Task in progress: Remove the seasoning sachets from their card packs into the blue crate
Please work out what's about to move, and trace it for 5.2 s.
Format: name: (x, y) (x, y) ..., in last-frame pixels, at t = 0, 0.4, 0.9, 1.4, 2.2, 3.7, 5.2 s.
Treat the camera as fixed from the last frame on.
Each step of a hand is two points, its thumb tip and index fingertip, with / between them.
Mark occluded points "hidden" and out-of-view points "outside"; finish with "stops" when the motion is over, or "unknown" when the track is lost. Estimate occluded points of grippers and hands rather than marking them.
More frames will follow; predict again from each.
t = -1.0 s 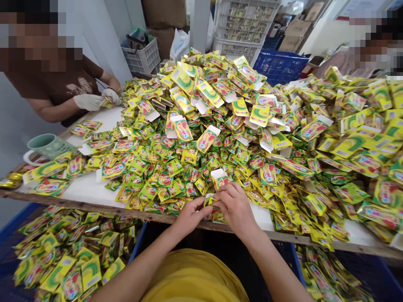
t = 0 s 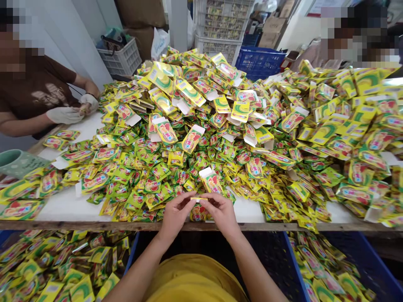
yellow card pack: (198, 207) (199, 211) (191, 213) hidden hidden hidden hidden
yellow card pack: (211, 182) (211, 182) (211, 182) (211, 182) (207, 198) (191, 209) (195, 213)
left hand: (195, 201)/(197, 194) (198, 211)/(201, 205) (188, 211)/(193, 201) unknown
right hand: (201, 201)/(200, 198) (204, 207)/(199, 205) (242, 156)/(248, 153) (232, 165)/(235, 166) (229, 175)/(233, 167) (201, 202)/(198, 205) (220, 176)/(215, 174)

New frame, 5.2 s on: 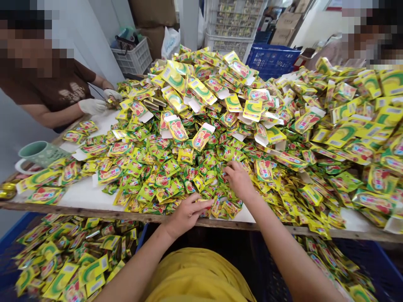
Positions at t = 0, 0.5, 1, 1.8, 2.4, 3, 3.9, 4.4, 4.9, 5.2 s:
yellow card pack: (203, 137) (203, 137) (204, 134) (212, 202) (201, 201) (200, 204) (201, 206) (190, 211) hidden hidden
small bunch of seasoning sachets: hidden (218, 203) (214, 208) (216, 194) hidden hidden hidden hidden hidden hidden
small bunch of seasoning sachets: hidden hidden hidden hidden hidden hidden hidden (228, 206) (219, 210) (231, 204)
left hand: (204, 208)/(213, 200) (84, 250)/(87, 251) (209, 145)/(204, 129) (214, 205)/(214, 190) (202, 203)/(204, 196) (199, 197)/(200, 190) (202, 208)/(210, 201) (192, 206)/(197, 198) (111, 220)/(111, 221) (182, 132)/(173, 132)
right hand: (229, 174)/(224, 173) (217, 205)/(216, 195) (215, 215)/(210, 210) (217, 198)/(213, 194) (203, 202)/(201, 200) (205, 194)/(201, 192) (252, 176)/(240, 168) (229, 205)/(228, 199) (227, 212)/(221, 210) (231, 210)/(227, 207)

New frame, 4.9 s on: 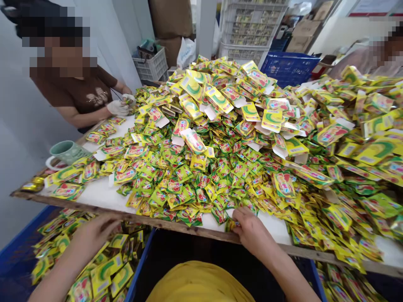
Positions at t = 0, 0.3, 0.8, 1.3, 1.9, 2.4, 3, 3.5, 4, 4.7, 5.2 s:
yellow card pack: (194, 141) (195, 141) (234, 213) (222, 219) (221, 216) (219, 217) (225, 221) (167, 246) hidden hidden hidden
small bunch of seasoning sachets: (232, 224) (245, 219) (248, 193) (226, 206) hidden hidden hidden hidden hidden hidden hidden
small bunch of seasoning sachets: hidden hidden hidden hidden hidden hidden hidden (260, 197) (250, 203) (254, 219) (260, 209)
left hand: (124, 224)/(124, 225) (197, 140)/(188, 139) (226, 211)/(227, 205) (224, 217)/(222, 215) (217, 210)/(222, 208) (218, 207)/(219, 201) (219, 224)/(228, 217) (172, 234)/(177, 226) (128, 249)/(129, 252) (255, 215)/(249, 217) (264, 203)/(265, 201)
right hand: (241, 227)/(234, 225) (245, 225)/(241, 222) (246, 198)/(249, 191) (233, 210)/(226, 206) (229, 211)/(225, 209) (223, 208)/(221, 205) (237, 224)/(228, 215) (257, 201)/(254, 202) (245, 205)/(247, 199) (257, 225)/(259, 210) (255, 222)/(253, 212)

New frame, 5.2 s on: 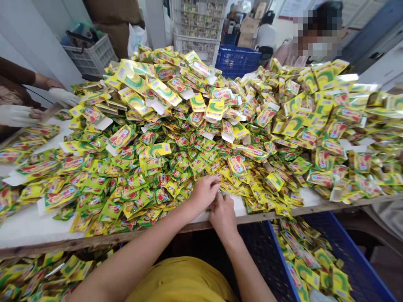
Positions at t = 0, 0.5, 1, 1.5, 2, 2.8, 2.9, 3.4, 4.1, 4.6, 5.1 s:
yellow card pack: (237, 165) (216, 174) (199, 197) (197, 203) (191, 204) (191, 210) (192, 212) (186, 208) (186, 209) (149, 243) hidden
small bunch of seasoning sachets: (218, 191) (220, 205) (211, 191) (198, 195) hidden hidden hidden hidden hidden hidden hidden
left hand: (219, 186)/(220, 183) (219, 179)/(216, 174) (201, 200)/(195, 206) (201, 210)/(196, 207) (193, 208)/(195, 199) (183, 211)/(192, 203) (187, 214)/(191, 207) (182, 198)/(185, 192) (185, 207)/(188, 200) (148, 234)/(154, 224) unknown
right hand: (215, 204)/(214, 196) (216, 208)/(218, 203) (210, 194)/(206, 194) (205, 196)/(197, 197) (187, 211)/(185, 205) (197, 205)/(197, 203) (193, 211)/(193, 205) (188, 198)/(188, 195) (188, 204)/(187, 204) (247, 177)/(239, 169) (195, 166)/(192, 170)

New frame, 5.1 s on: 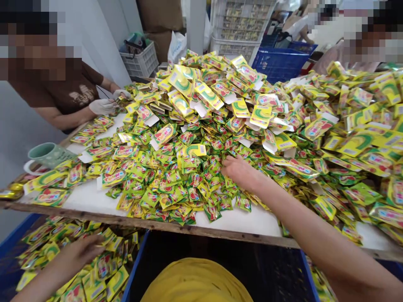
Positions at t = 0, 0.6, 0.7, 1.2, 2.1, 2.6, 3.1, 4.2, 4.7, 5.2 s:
yellow card pack: (164, 135) (175, 138) (212, 185) (222, 201) (223, 218) (233, 216) (222, 213) (227, 224) (115, 267) hidden
small bunch of seasoning sachets: hidden (246, 183) (248, 188) (235, 218) (226, 208) hidden hidden hidden hidden hidden
small bunch of seasoning sachets: hidden hidden hidden hidden hidden hidden hidden (247, 209) (261, 201) (242, 217)
right hand: (229, 173)/(225, 176) (243, 183)/(244, 181) (243, 192)/(242, 186) (232, 214)/(236, 212) (232, 208)/(230, 211) unknown

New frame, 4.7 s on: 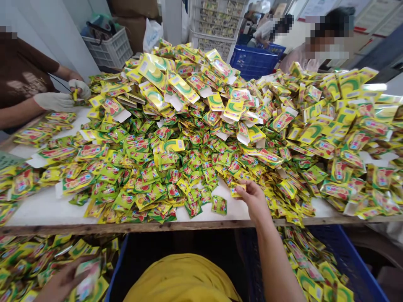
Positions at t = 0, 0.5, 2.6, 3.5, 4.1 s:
yellow card pack: (172, 146) (172, 146) (201, 205) (202, 209) (204, 208)
small bunch of seasoning sachets: (238, 189) (222, 206) hidden hidden hidden
left hand: (94, 259)/(98, 259) (104, 190)/(106, 183) (208, 208)/(207, 200) (201, 200)/(204, 197) (202, 212)/(210, 204)
right hand: (233, 188)/(238, 187) (218, 201)/(227, 202) (201, 205)/(202, 204) (206, 200)/(205, 197) (232, 181)/(230, 177)

